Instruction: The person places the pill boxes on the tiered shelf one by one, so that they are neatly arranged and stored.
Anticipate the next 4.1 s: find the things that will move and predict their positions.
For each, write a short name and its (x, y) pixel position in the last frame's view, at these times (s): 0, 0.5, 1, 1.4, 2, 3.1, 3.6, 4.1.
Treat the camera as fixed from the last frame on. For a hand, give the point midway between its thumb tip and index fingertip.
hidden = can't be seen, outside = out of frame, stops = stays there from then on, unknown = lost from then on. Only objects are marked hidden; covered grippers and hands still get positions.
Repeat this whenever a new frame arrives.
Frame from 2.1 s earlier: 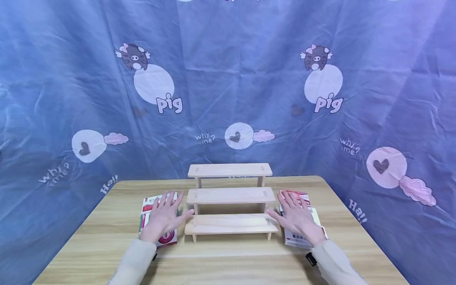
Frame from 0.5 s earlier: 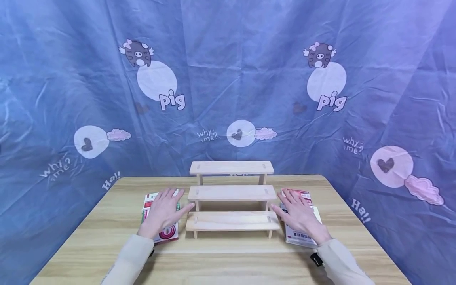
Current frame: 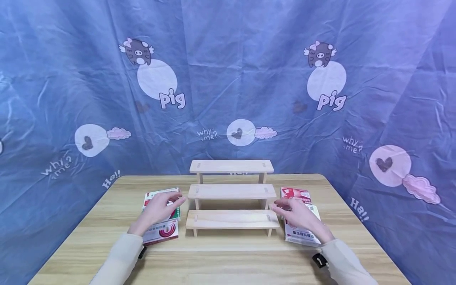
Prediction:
white pill box with red arcs: (159, 232) (159, 232) (159, 232) (159, 232) (158, 233) (159, 235) (160, 223) (165, 207)
left hand: (187, 200) (175, 213) (161, 229) (152, 235) (149, 237) (148, 241) (150, 228) (154, 211)
right hand: (278, 208) (279, 216) (281, 221) stops

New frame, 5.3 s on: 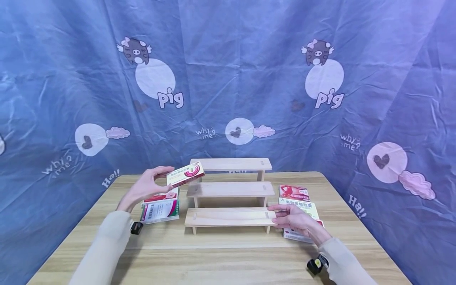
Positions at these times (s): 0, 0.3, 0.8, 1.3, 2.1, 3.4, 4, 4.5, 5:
white pill box with red arcs: (185, 175) (194, 169) (206, 164) (218, 161) (233, 160) (247, 162) stops
left hand: (176, 181) (184, 176) (198, 171) (210, 169) (227, 168) (241, 165) (242, 164) (241, 164) (239, 161)

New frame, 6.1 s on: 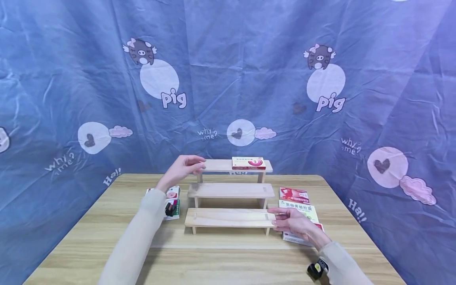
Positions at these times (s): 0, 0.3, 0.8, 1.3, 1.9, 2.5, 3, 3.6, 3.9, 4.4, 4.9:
white, green and magenta pill box: (163, 210) (163, 210) (163, 210) (163, 210) (163, 210) (161, 209) (161, 210) (162, 211) (162, 213) (164, 203) (167, 190)
left hand: (207, 164) (197, 173) (183, 184) (168, 195) (161, 206) (158, 211) (155, 215) (155, 218) (153, 218) (155, 208) (155, 197)

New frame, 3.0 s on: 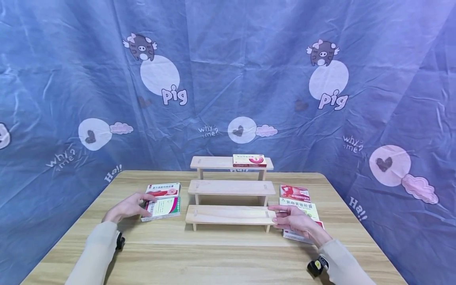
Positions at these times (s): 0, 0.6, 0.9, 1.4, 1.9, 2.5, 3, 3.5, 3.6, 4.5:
white, green and magenta pill box: (161, 207) (162, 209) (162, 210) (164, 200) (167, 187) (170, 171) (174, 161) (182, 160) (184, 160) (197, 159)
left hand: (156, 212) (155, 216) (154, 215) (155, 205) (155, 195) (159, 180) (164, 172) (171, 169) (172, 169) (188, 166)

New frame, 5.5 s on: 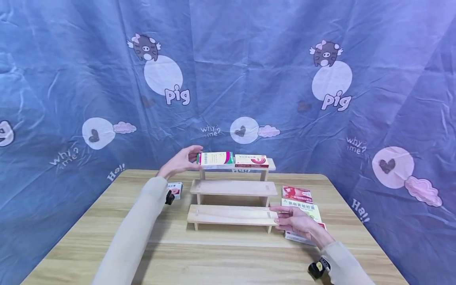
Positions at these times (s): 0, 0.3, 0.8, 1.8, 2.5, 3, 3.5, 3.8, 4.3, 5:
left hand: (206, 159) (205, 157) (205, 156) (204, 152) (190, 161) (176, 181) (164, 190) (161, 191) (161, 194) (160, 198)

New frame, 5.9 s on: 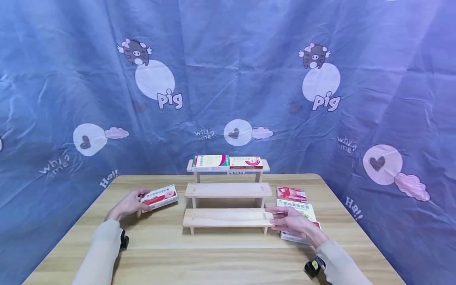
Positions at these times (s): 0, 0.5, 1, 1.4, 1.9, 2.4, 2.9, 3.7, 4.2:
white pill box with red band: (158, 198) (159, 190) (162, 187) (170, 190) (179, 189) (190, 189) (205, 189) (226, 192) (235, 189)
left hand: (153, 202) (151, 195) (153, 193) (161, 195) (171, 194) (180, 193) (196, 194) (218, 195) (229, 194)

